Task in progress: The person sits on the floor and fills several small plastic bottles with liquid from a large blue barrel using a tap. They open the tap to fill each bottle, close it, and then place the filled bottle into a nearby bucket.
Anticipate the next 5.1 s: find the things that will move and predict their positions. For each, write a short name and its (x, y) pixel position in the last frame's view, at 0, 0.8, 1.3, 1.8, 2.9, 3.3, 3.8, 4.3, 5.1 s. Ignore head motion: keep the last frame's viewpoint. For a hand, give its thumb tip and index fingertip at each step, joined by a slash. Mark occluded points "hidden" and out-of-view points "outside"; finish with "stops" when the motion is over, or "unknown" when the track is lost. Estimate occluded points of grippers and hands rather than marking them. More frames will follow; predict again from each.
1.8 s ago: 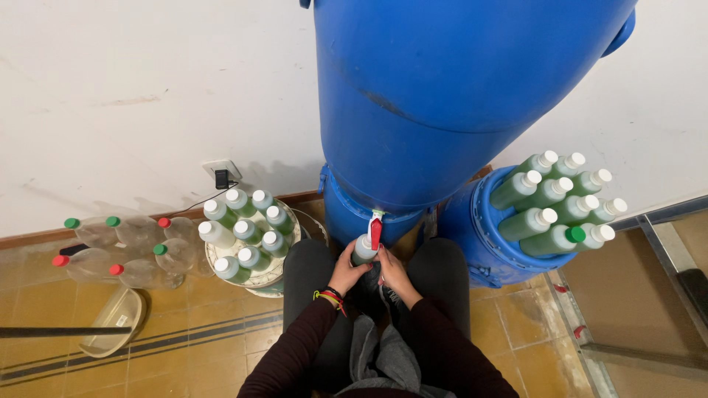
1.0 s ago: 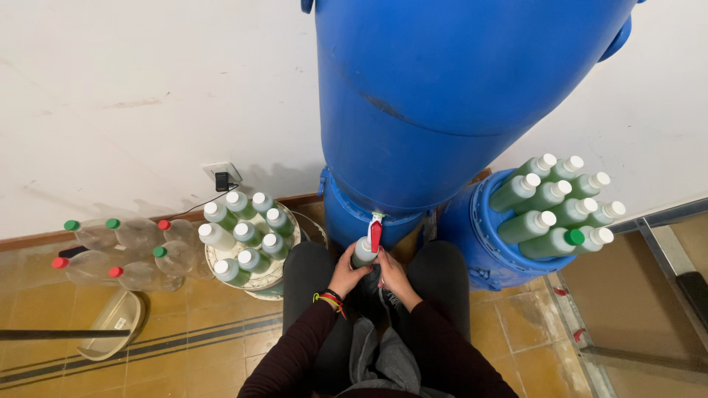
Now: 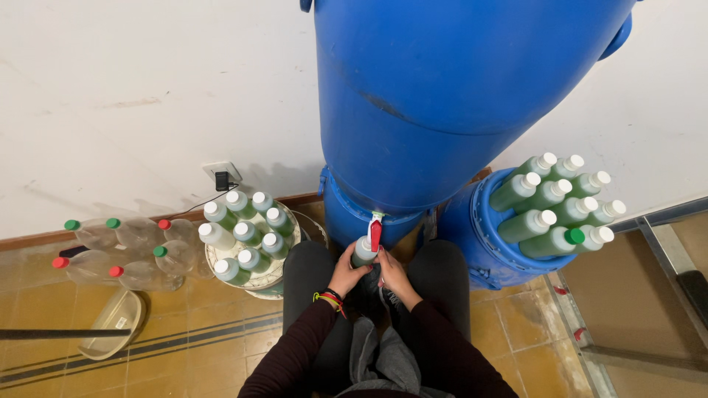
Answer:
red tap handle: (375, 234) (375, 234) (375, 234) (375, 234) (367, 235) (368, 234) (364, 232) (357, 221) (362, 224)
right hand: (380, 246)/(375, 252) (380, 245)/(376, 249) (380, 245)/(377, 249) (397, 236)/(396, 227) (366, 242)/(371, 226) (367, 242)/(372, 225) (366, 235)/(371, 223) (354, 225)/(367, 221) (381, 264)/(380, 249)

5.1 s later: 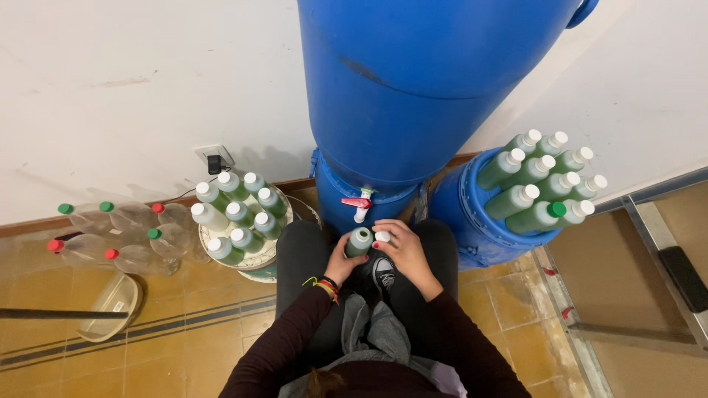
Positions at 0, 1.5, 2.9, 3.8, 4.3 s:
small translucent plastic bottle: (357, 243) (278, 245) (207, 199) (201, 219) (205, 219)
small translucent plastic bottle: (210, 218) (210, 218) (163, 238) (185, 284) (329, 254)
white screw cap: (383, 237) (272, 236) (204, 184) (191, 210) (192, 211)
white screw cap: (198, 209) (198, 209) (165, 235) (189, 274) (352, 245)
left hand: (372, 255)/(359, 228) (284, 259)/(258, 237) (178, 235)/(160, 228) (197, 278)/(180, 264) (347, 266)/(334, 230)
right hand: (373, 241)/(373, 227) (262, 253)/(264, 231) (178, 188)/(180, 179) (191, 214)/(188, 206) (344, 246)/(345, 239)

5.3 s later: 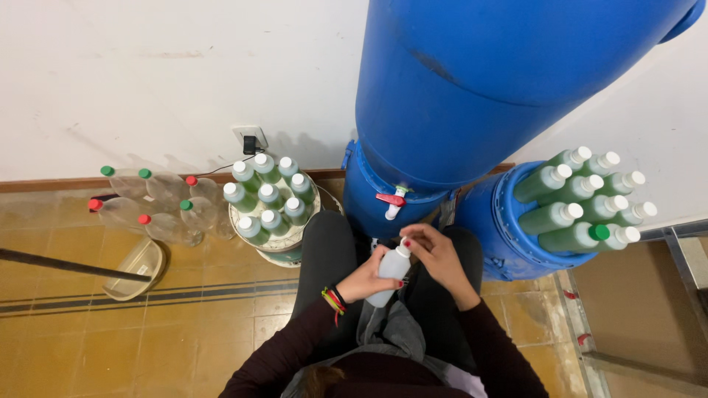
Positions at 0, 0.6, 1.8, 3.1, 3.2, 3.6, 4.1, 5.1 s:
small translucent plastic bottle: (387, 276) (381, 232) stops
red tap handle: (391, 199) (383, 197) (398, 212) stops
left hand: (404, 283)/(393, 259) (394, 244)/(381, 216) (399, 244)/(390, 212) (390, 244)/(385, 211) stops
right hand: (404, 240)/(402, 233) (389, 200)/(379, 189) (414, 228)/(410, 217) (391, 237)/(390, 234) stops

